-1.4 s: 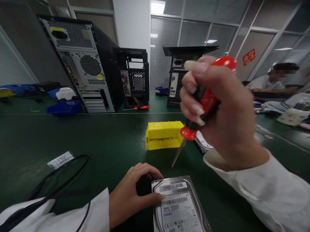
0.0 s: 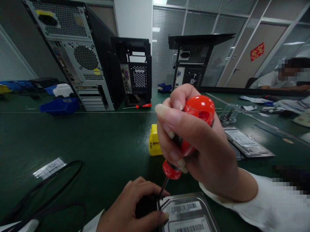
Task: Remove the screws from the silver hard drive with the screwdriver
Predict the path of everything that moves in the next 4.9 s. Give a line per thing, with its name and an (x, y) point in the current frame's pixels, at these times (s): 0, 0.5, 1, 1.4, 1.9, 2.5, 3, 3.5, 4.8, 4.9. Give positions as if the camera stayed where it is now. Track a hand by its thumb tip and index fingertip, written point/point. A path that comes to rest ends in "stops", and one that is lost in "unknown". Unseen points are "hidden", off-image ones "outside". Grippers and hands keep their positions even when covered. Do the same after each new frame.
large red and black screwdriver: (180, 150) hidden hidden (174, 149) (167, 144) (172, 141) (161, 140) (166, 143) (156, 143) (158, 143)

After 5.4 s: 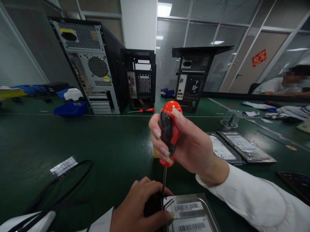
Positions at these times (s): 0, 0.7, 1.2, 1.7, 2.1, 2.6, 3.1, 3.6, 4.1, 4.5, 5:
large red and black screwdriver: (168, 143) (171, 147) (171, 146) (170, 146) (176, 147) (176, 146) (180, 147) (176, 148) (175, 148) (180, 148) (180, 148)
right hand: (176, 112)/(165, 127) (183, 100)/(163, 127) (179, 111)/(165, 135) (181, 101)/(149, 110) (169, 119)/(167, 118) (185, 99)/(161, 106) (178, 111)/(174, 123) (178, 111)/(167, 124) (182, 104)/(162, 122) (184, 103)/(162, 115) (183, 106)/(163, 115)

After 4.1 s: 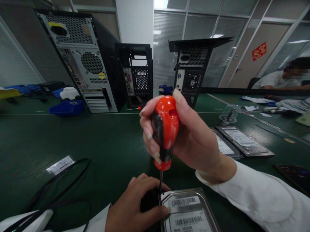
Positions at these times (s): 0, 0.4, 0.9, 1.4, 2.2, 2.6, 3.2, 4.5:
large red and black screwdriver: (164, 142) (170, 143) (170, 143) (170, 143) (174, 148) (186, 146) (177, 145) (168, 149)
right hand: (172, 95)/(150, 115) (174, 94)/(151, 108) (173, 97)/(152, 107) (169, 105)/(160, 109) (178, 104)/(157, 113) (185, 101)/(162, 116) (175, 98)/(149, 119) (159, 120)/(148, 125)

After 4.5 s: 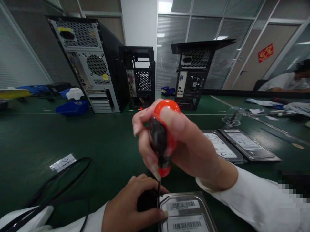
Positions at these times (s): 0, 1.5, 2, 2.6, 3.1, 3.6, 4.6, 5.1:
large red and black screwdriver: (163, 148) (184, 147) (181, 147) (171, 143) hidden (161, 148) hidden (152, 151)
right hand: (155, 120)/(144, 124) (171, 105)/(163, 128) (165, 115)/(161, 130) (160, 110)/(160, 124) unknown

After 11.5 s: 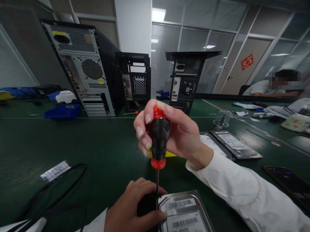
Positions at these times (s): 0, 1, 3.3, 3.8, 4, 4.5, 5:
large red and black screwdriver: (159, 146) (163, 148) (252, 120) (229, 187) (218, 185) (221, 186) hidden
left hand: (167, 215)/(166, 197) (167, 214)/(166, 197) (166, 215)/(167, 199) (163, 200)/(165, 194) (157, 181)/(156, 187) (171, 164)/(174, 153) (169, 156)/(170, 145)
right hand: (166, 102)/(155, 124) (169, 103)/(160, 119) (218, 98)/(225, 104) (197, 164)/(200, 167) (195, 168)/(197, 169) (198, 165)/(196, 161) (178, 153)/(170, 144)

